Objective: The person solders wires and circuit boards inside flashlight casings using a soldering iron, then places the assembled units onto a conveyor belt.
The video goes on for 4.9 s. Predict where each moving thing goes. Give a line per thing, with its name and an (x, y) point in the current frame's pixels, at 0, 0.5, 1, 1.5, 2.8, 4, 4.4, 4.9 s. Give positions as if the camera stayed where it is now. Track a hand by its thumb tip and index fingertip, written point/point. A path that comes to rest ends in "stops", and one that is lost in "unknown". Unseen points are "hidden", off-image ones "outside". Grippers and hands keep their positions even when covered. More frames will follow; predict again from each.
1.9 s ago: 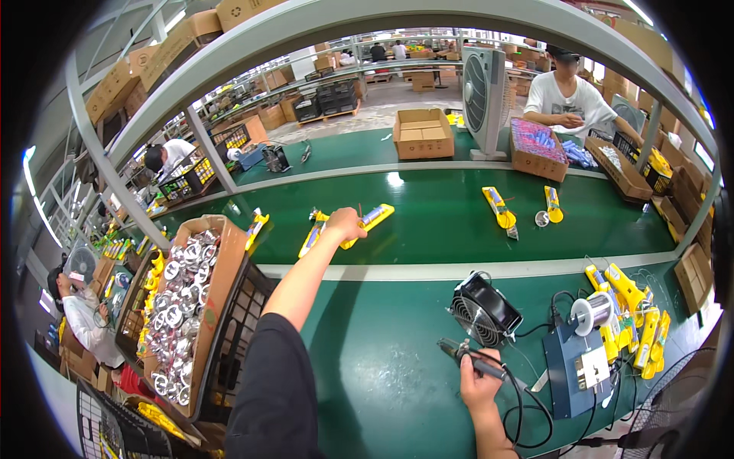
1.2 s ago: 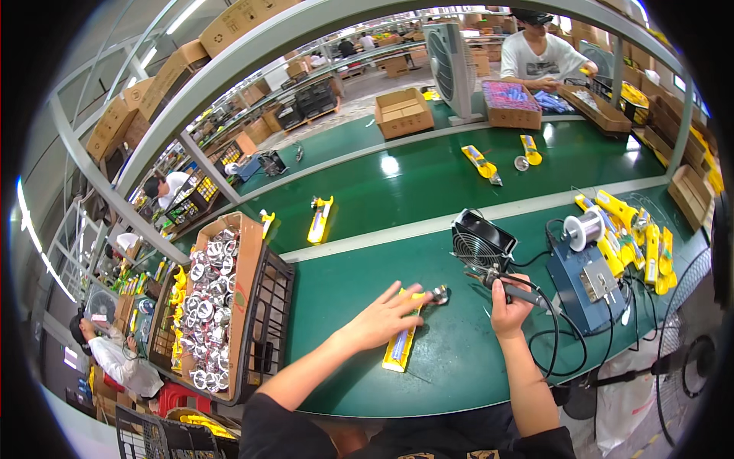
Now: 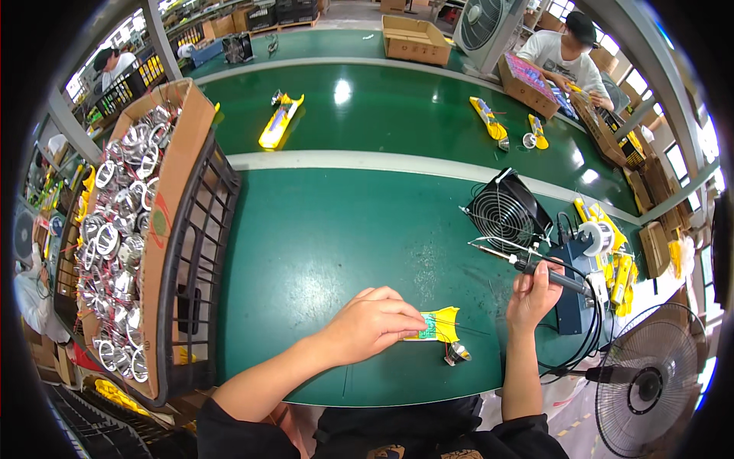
soldering iron: (537, 271) (535, 271) (514, 298) (498, 307) (500, 297) (516, 263) stops
yellow flashlight casing: (415, 326) (407, 328) stops
left hand: (410, 335)/(421, 326) (415, 333)/(419, 326) (409, 337)/(409, 332) (411, 338)/(411, 332) (411, 334)/(408, 330) (339, 351)/(351, 332) (366, 322)/(378, 307) (398, 310)/(396, 307)
right hand: (543, 263)/(544, 264) (549, 266)/(547, 263) (526, 285)/(531, 283) (503, 306)/(509, 295) (510, 287)/(509, 285) (524, 253)/(524, 255) (523, 251)/(524, 252) (531, 253)/(530, 257)

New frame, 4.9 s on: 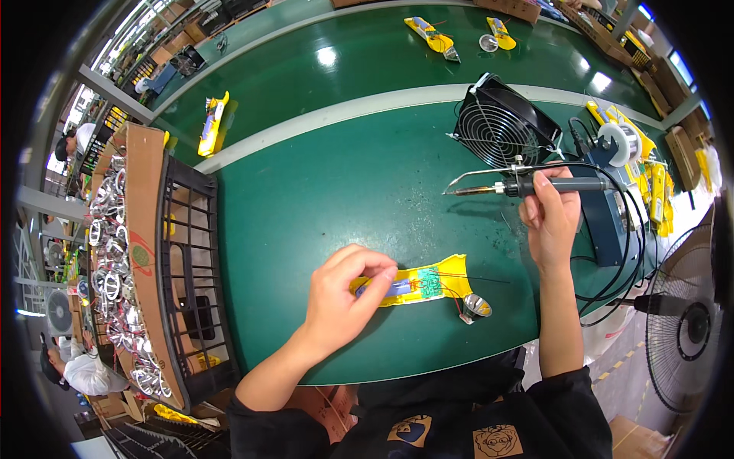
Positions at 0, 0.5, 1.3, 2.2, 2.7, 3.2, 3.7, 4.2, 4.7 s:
soldering iron: (528, 186) (510, 247) (504, 253) (502, 250) (510, 245) (526, 211) (528, 192) (529, 184) (535, 203)
yellow flashlight casing: (406, 286) (410, 289) (410, 288) (409, 288) (408, 287) (410, 286) (408, 284) (389, 255) (274, 92)
left hand: (389, 272)/(387, 268) (406, 304)/(401, 300) (407, 303)/(404, 299) (404, 304)/(402, 298) (404, 302)/(402, 298) (405, 301)/(402, 296) (405, 296)/(399, 295) (370, 270)/(378, 238) (283, 97)/(261, 97)
right hand: (541, 173)/(542, 177) (518, 238)/(524, 231) (512, 253)/(518, 241) (510, 250)/(516, 231) (518, 246)/(525, 220) (536, 196)/(542, 197) (535, 184)/(534, 180) (531, 174)/(536, 180) (521, 192)/(528, 195)

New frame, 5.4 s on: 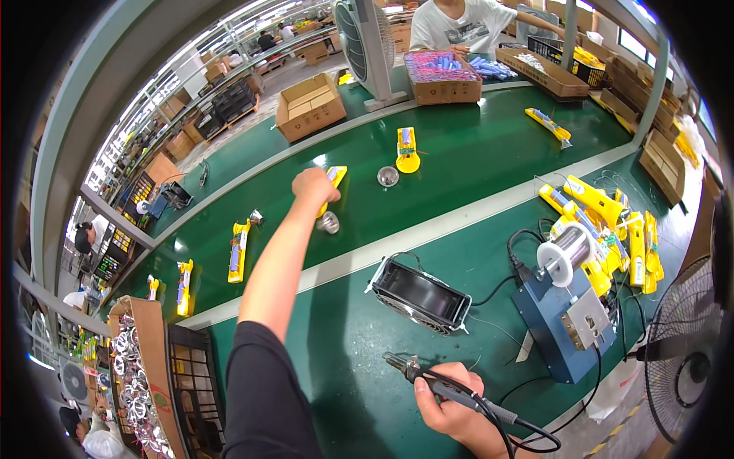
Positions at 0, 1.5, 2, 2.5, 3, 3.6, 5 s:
soldering iron: (447, 388) (484, 356) (479, 348) (471, 359) (429, 393) (414, 400) (413, 401)
yellow flashlight casing: (329, 186) (357, 421) (342, 427) (343, 424) (345, 421) (343, 421) hidden
left hand: (333, 198)/(320, 185) (347, 418)/(356, 386) (361, 414)/(363, 406) (362, 422)/(360, 422) (356, 427)/(352, 426) (354, 427)/(351, 425) unknown
right hand: (417, 381)/(429, 374) (472, 349)/(483, 341) (474, 341)/(485, 334) (476, 350)/(478, 345) (430, 389)/(440, 377) (416, 396)/(423, 385) (416, 398)/(423, 388)

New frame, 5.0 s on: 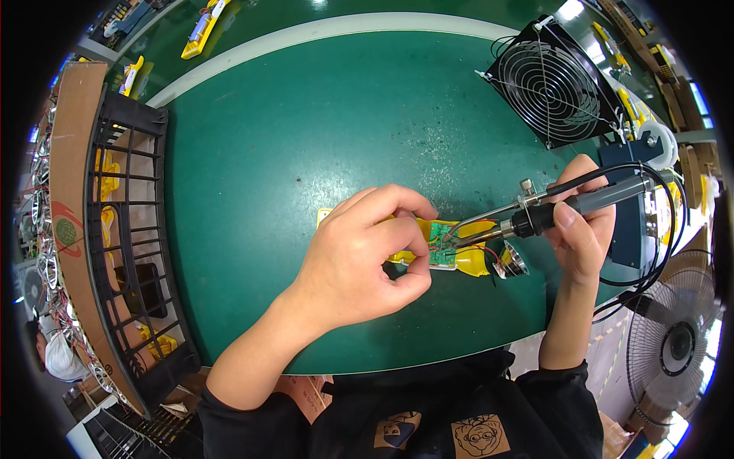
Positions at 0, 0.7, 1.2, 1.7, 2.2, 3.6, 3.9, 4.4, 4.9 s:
soldering iron: (544, 216) (568, 198) (574, 184) (580, 167) (580, 160) (548, 209) (542, 211) (540, 213) (556, 207)
right hand: (560, 209)/(560, 198) (593, 183)/(589, 177) (593, 174)/(589, 168) (599, 159)/(593, 158) (595, 150)/(592, 151) (559, 203)/(557, 192) (548, 208)/(547, 195) (545, 211)/(546, 197) (565, 202)/(561, 189)

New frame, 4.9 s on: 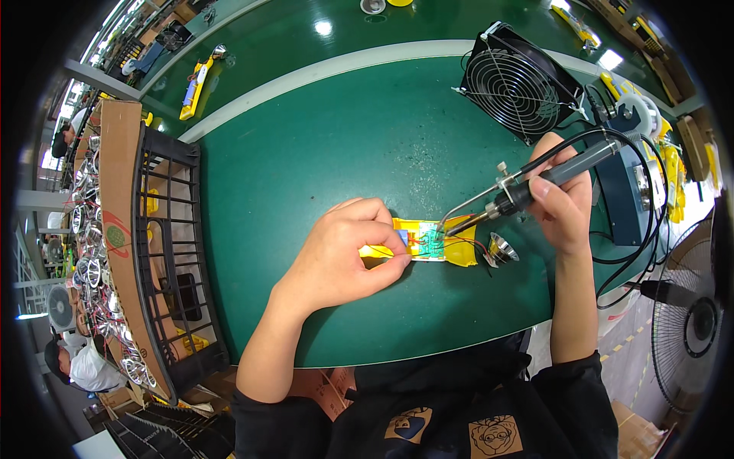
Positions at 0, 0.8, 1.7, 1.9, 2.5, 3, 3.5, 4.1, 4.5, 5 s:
soldering iron: (528, 192) (550, 151) (569, 175) (569, 182) (547, 179) (534, 165) (542, 155) (560, 159) (572, 166) (573, 158)
yellow flashlight casing: (404, 239) (406, 240) (261, 47) (274, 41) (253, 50) stops
yellow flashlight casing: outside outside outside outside outside (378, 86) (388, 219) (395, 213) (430, 239) (429, 262)
left hand: (401, 261)/(395, 255) (389, 254)/(388, 238) (270, 53)/(248, 65) (285, 43)/(262, 55) (379, 13)/(359, 6) (337, 101)/(356, 75) (338, 222)/(350, 137) (409, 230)/(364, 167) (403, 256)/(420, 202) (424, 282)/(443, 241)
right hand: (533, 185)/(533, 176) (563, 144)/(562, 136) (568, 169)/(573, 171) (563, 174)/(569, 175) (527, 170)/(538, 170) (517, 152)/(524, 154) (526, 144)/(529, 145) (548, 147)/(560, 145) (568, 157)/(577, 155) (578, 146)/(581, 145)

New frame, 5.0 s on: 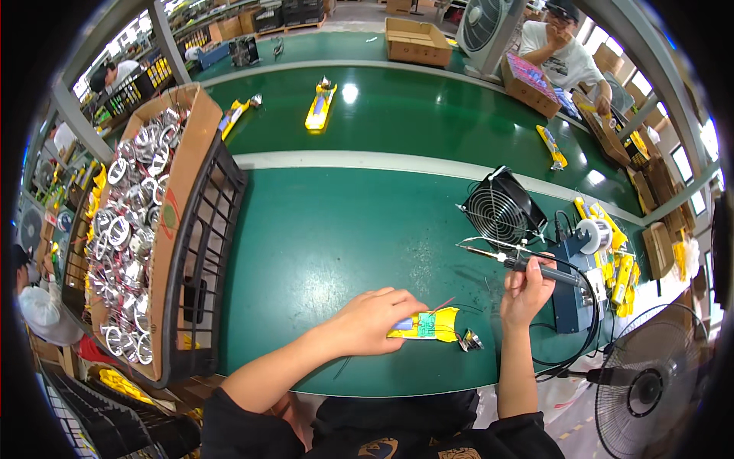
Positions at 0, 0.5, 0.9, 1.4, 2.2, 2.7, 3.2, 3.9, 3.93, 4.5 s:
soldering iron: (529, 266) (531, 268) (529, 269) (531, 270) (495, 299) (486, 300) (487, 299) (499, 288) (498, 288) (500, 277)
yellow flashlight casing: (413, 325) (406, 321) (401, 323) stops
left hand: (405, 339)/(425, 312) (397, 331)/(419, 301) (413, 323)/(422, 314) (415, 328)/(418, 324) (406, 334)/(403, 331) (405, 332)/(402, 328) stops
right hand: (533, 258)/(536, 257) (537, 258)/(536, 261) (537, 259)/(535, 261) (539, 262)/(538, 263) (501, 293)/(507, 287) (489, 296)/(495, 288) (492, 295)/(496, 287) (505, 280)/(511, 277) (504, 279)/(511, 277) (509, 269)/(512, 264)

